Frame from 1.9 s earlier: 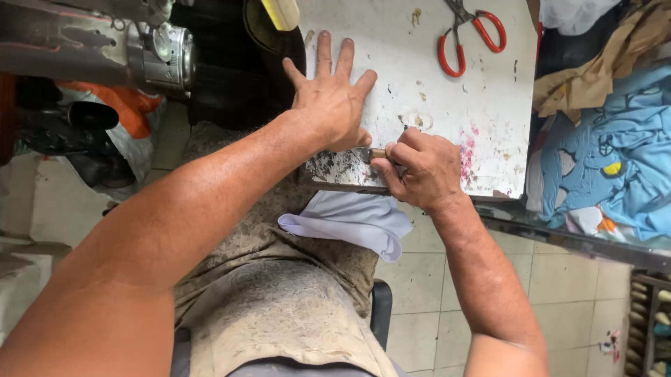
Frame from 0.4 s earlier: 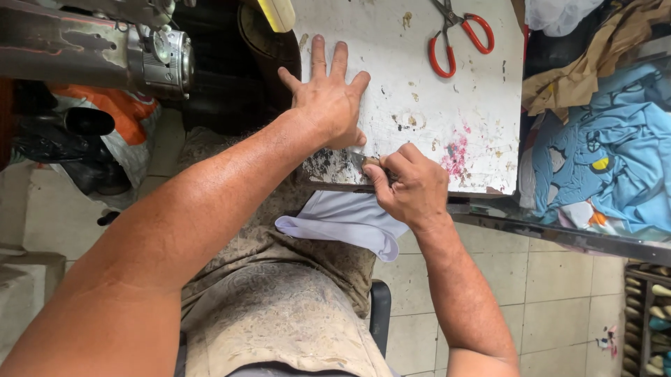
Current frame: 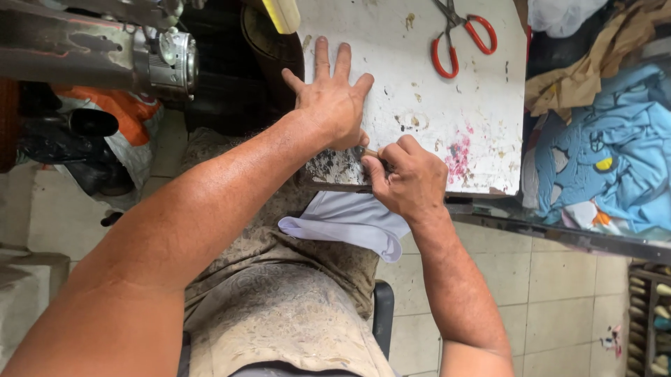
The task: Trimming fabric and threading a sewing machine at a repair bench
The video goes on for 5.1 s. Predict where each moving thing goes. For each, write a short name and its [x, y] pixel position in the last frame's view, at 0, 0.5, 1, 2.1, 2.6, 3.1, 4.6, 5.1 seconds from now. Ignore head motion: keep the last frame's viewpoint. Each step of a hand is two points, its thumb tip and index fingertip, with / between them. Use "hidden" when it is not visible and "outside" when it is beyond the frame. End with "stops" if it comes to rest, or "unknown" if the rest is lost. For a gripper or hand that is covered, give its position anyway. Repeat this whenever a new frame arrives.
left hand: [366, 140]/[366, 81] [366, 142]/[365, 82] [364, 141]/[366, 88] [347, 174]/[349, 151] [350, 185]/[347, 148] [335, 194]/[348, 147] [360, 134]/[360, 80] [361, 135]/[362, 83]

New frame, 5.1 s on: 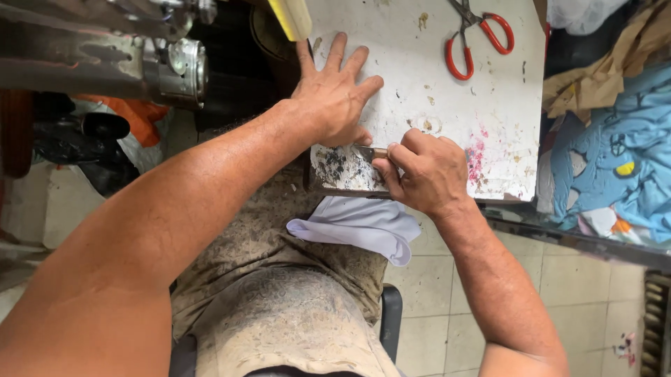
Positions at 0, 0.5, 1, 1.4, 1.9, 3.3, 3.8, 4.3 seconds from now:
small knife with a wooden handle: [376, 153] [375, 152] [374, 153] [374, 155] [367, 173] [378, 152] [376, 152] [373, 150]
left hand: [372, 139]/[374, 86] [370, 140]/[372, 88] [371, 139]/[374, 92] [371, 140]/[377, 91] [372, 141]/[376, 92] [372, 208]/[356, 156] [347, 149]/[350, 141] [367, 150]/[345, 118]
right hand: [376, 157]/[399, 161] [374, 157]/[395, 158] [372, 156]/[394, 160] [374, 160]/[395, 163] [365, 178]/[387, 176] [378, 157]/[394, 157] [373, 159]/[391, 166] [373, 155]/[397, 164]

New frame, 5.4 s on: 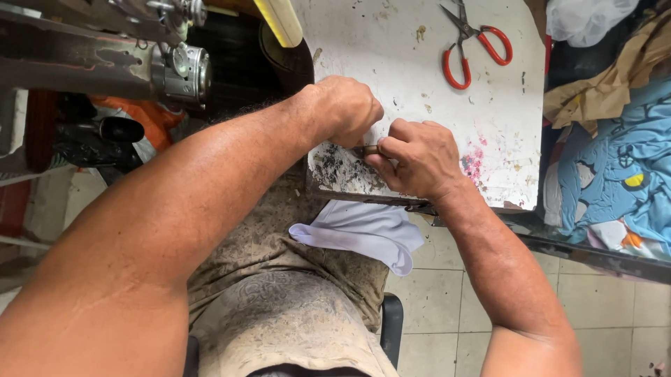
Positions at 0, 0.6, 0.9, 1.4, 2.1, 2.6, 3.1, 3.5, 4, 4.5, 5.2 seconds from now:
small knife with a wooden handle: [368, 150] [369, 154] [371, 155] [367, 156] [361, 155] [359, 155] [365, 185] [368, 170] [399, 169] [374, 161] [376, 159]
small white piece of fabric: [371, 135] [372, 138] [370, 140] [369, 141] [372, 138] [371, 137] [366, 141] [366, 140] [355, 151] [350, 154] [347, 156]
left hand: [357, 142]/[355, 127] [358, 142]/[358, 128] [357, 141]/[356, 128] [355, 141]/[358, 128] [356, 139]/[359, 132] [354, 138]/[359, 131] [353, 148]/[357, 132] [357, 149]/[359, 132] [357, 141]/[354, 136] [345, 144]/[348, 136] [340, 182]/[347, 162]
right hand: [370, 154]/[389, 157] [369, 156]/[391, 160] [371, 160]/[392, 164] [369, 160]/[389, 164] [363, 159]/[381, 162] [358, 160]/[380, 162] [364, 188]/[386, 188] [364, 175]/[384, 179] [393, 174]/[415, 176] [371, 168]/[389, 165] [375, 164]/[396, 162]

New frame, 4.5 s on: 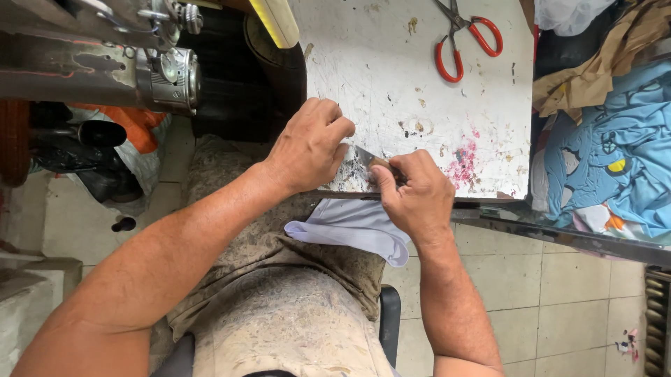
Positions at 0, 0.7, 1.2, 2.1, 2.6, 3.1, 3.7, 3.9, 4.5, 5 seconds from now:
small knife with a wooden handle: [374, 160] [376, 158] [370, 154] [370, 162] [370, 162] [372, 162] [364, 154] [361, 152] [366, 155] [365, 155]
small white piece of fabric: [349, 153] [347, 155] [345, 154] [348, 157] [348, 157] hidden hidden hidden [361, 137] [362, 137]
left hand: [343, 143]/[346, 135] [341, 183]/[346, 161] [342, 195]/[348, 166] [348, 205]/[345, 162] [341, 207]/[346, 164] [356, 146]/[347, 140] [360, 147]/[349, 115] [360, 147]/[351, 115] stops
right hand: [371, 168]/[390, 163] [376, 163]/[396, 160] [371, 159]/[388, 159] [369, 166]/[385, 169] [373, 167]/[386, 167] [375, 165]/[395, 173] [364, 158]/[389, 158] [359, 155]/[384, 153] [367, 158]/[387, 155] [367, 158]/[386, 154]

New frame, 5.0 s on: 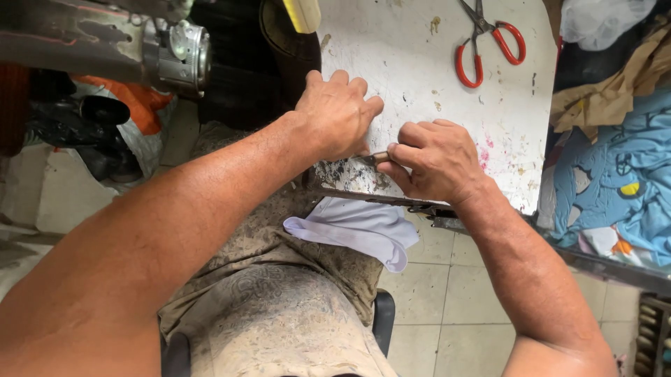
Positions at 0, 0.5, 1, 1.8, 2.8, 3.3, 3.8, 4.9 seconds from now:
left hand: [373, 151]/[369, 112] [374, 153]/[370, 113] [374, 152]/[370, 113] [375, 152]/[372, 118] [369, 154]/[366, 118] [371, 153]/[370, 115] [371, 153]/[371, 116] [350, 179]/[347, 164]
right hand: [379, 161]/[399, 159] [378, 165]/[401, 164] [375, 165]/[400, 164] [373, 166]/[395, 167] [370, 172]/[387, 170] [372, 169]/[393, 170] [375, 171]/[395, 169] [380, 168]/[398, 169]

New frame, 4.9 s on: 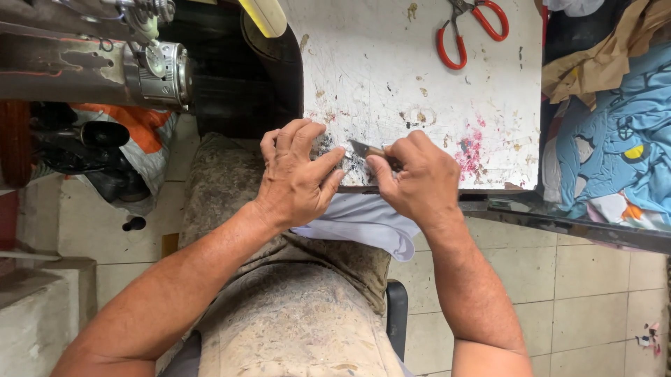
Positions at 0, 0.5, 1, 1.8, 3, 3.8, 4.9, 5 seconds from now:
small knife with a wooden handle: [370, 152] [361, 146] [359, 146] [360, 147] [371, 164] [358, 142] stops
left hand: [342, 171]/[338, 157] [345, 183]/[339, 157] [340, 175]/[335, 161] [345, 126]/[338, 124] [350, 137]/[347, 120] [347, 134]/[344, 122] stops
right hand: [370, 156]/[389, 155] [363, 151]/[380, 152] [358, 152]/[381, 157] [361, 153]/[386, 153] [365, 171]/[383, 167] [364, 147]/[384, 147] [359, 155]/[382, 153] [358, 154]/[379, 151]

